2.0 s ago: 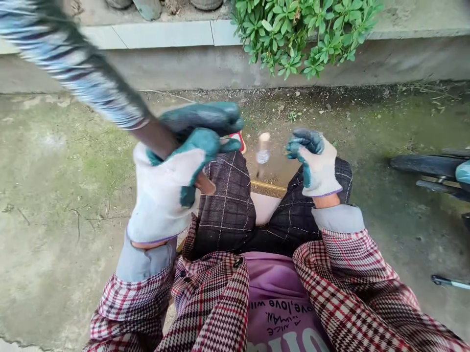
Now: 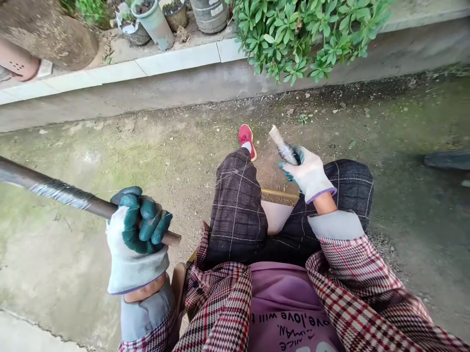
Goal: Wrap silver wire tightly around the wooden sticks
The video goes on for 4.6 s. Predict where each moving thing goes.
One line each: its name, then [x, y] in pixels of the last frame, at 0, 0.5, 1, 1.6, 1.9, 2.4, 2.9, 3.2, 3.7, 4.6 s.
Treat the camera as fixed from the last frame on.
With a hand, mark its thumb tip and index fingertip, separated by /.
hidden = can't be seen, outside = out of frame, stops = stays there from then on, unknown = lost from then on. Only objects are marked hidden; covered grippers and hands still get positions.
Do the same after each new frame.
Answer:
long wooden stick wrapped with silver wire: [73, 198] [205, 140] [167, 97] [148, 109] [154, 125] [152, 126] [153, 126] [156, 126] [154, 130] [203, 143]
short wooden spool of silver wire: [285, 150] hidden hidden hidden hidden hidden hidden hidden hidden [290, 193]
left hand: [143, 198]/[141, 197] [244, 170]/[241, 166] [230, 143]/[229, 140] [205, 142]/[199, 141] [203, 148]/[200, 145] [202, 149]/[198, 149] [203, 152]/[199, 150] [204, 153]/[202, 149] [200, 153]/[199, 150] [220, 158]/[223, 153]
right hand: [276, 164]/[283, 157] [275, 175]/[264, 167] [270, 192]/[262, 189] [291, 207]/[287, 198] [293, 199]/[285, 185] [292, 197]/[288, 194] [290, 198]/[287, 197] [284, 203]/[286, 204] [282, 205]/[277, 189] [321, 199]/[319, 202]

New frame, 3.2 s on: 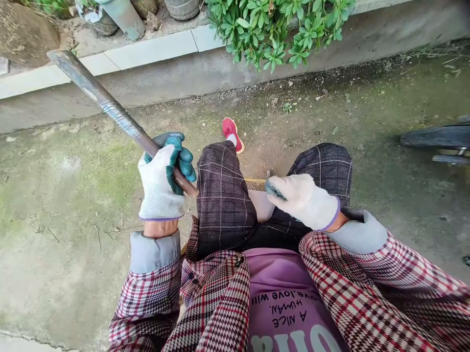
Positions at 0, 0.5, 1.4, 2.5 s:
long wooden stick wrapped with silver wire: [121, 117] [120, 122] [180, 135] [284, 158]
left hand: [179, 144]/[177, 140] [176, 144]/[175, 141] [198, 148]/[203, 144] [259, 178]/[260, 164]
right hand: [268, 189]/[271, 190] [266, 191]/[260, 176] [302, 182]/[301, 185] [276, 190]/[281, 189]

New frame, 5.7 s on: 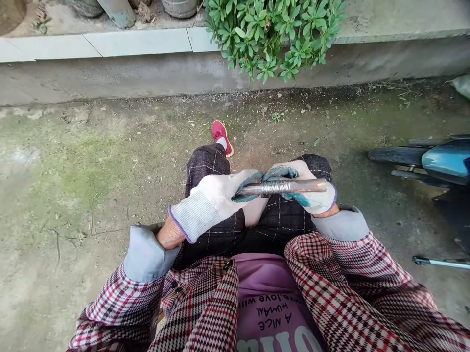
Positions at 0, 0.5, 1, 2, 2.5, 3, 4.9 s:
long wooden stick wrapped with silver wire: hidden [258, 164] [272, 199] [266, 190] [248, 173] hidden hidden
right hand: [270, 183]/[265, 182] [258, 187]/[253, 191] [276, 178]/[270, 179] [272, 180]/[270, 185] [265, 194]/[259, 195] [269, 184]/[266, 188] [276, 177]/[273, 179]

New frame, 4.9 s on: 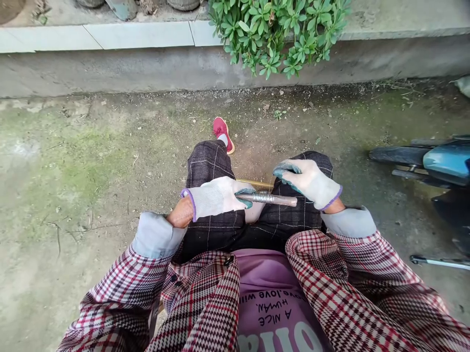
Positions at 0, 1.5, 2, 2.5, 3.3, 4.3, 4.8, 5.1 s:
long wooden stick wrapped with silver wire: hidden [256, 171] [254, 170] [252, 169] hidden [268, 138] [275, 137] [276, 141]
right hand: [277, 173]/[274, 176] [265, 185]/[261, 186] [277, 176]/[273, 178] [264, 187]/[260, 189] [270, 179]/[266, 181] [284, 166]/[280, 149] [297, 159]/[292, 143] [296, 161]/[292, 145]

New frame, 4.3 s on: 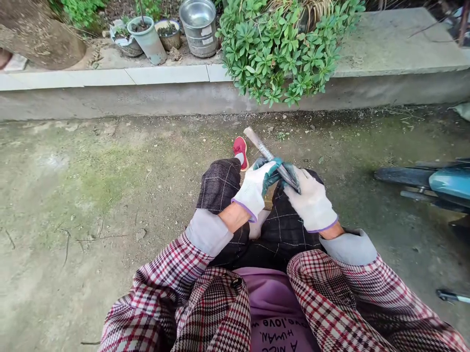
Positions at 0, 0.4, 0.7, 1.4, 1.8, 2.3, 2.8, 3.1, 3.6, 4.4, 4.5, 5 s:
long wooden stick wrapped with silver wire: [270, 158] [277, 158] [277, 161] [273, 200] [271, 203] [279, 188] [272, 206] [283, 183] [271, 215] [270, 217] [269, 220] [277, 192]
left hand: [279, 162]/[274, 162] [287, 179]/[283, 174] [263, 176]/[258, 164] [256, 191]/[258, 190] [256, 201]/[258, 202] [262, 197]/[263, 197] [256, 200]/[256, 202] [260, 198]/[263, 198] [255, 202]/[258, 204] [256, 199]/[261, 199] [255, 198]/[260, 199] [260, 198]/[262, 198]
right hand: [286, 184]/[282, 168] [297, 177]/[292, 163] [296, 179]/[292, 165] [292, 208]/[290, 214] [290, 210]/[287, 210] [293, 199]/[288, 201] [290, 213]/[285, 214] [296, 197]/[293, 197] [291, 221]/[286, 219] [293, 225]/[287, 224] [290, 227]/[286, 226] [292, 203]/[288, 201]

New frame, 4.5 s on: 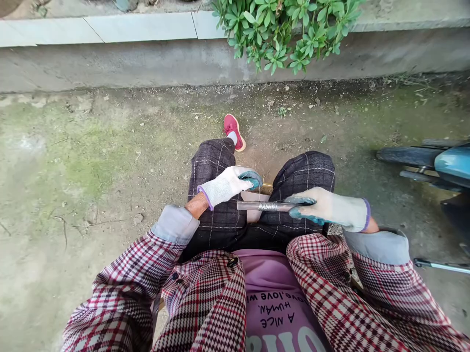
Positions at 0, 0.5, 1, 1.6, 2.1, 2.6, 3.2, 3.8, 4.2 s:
long wooden stick wrapped with silver wire: [268, 206] [277, 176] [277, 177] [271, 190] [278, 171] [273, 195] [277, 173] [271, 197] [271, 203]
left hand: [254, 183]/[259, 184] [259, 184]/[261, 183] [260, 183]/[261, 182] [252, 183]/[254, 186] [260, 177]/[264, 174] unknown
right hand: [291, 213]/[286, 211] [293, 187]/[289, 186] [294, 192]/[288, 191] [292, 199]/[286, 194] [290, 186]/[287, 183] [295, 206]/[289, 204] [291, 186]/[288, 182] [296, 208]/[291, 207] [294, 210]/[289, 208]

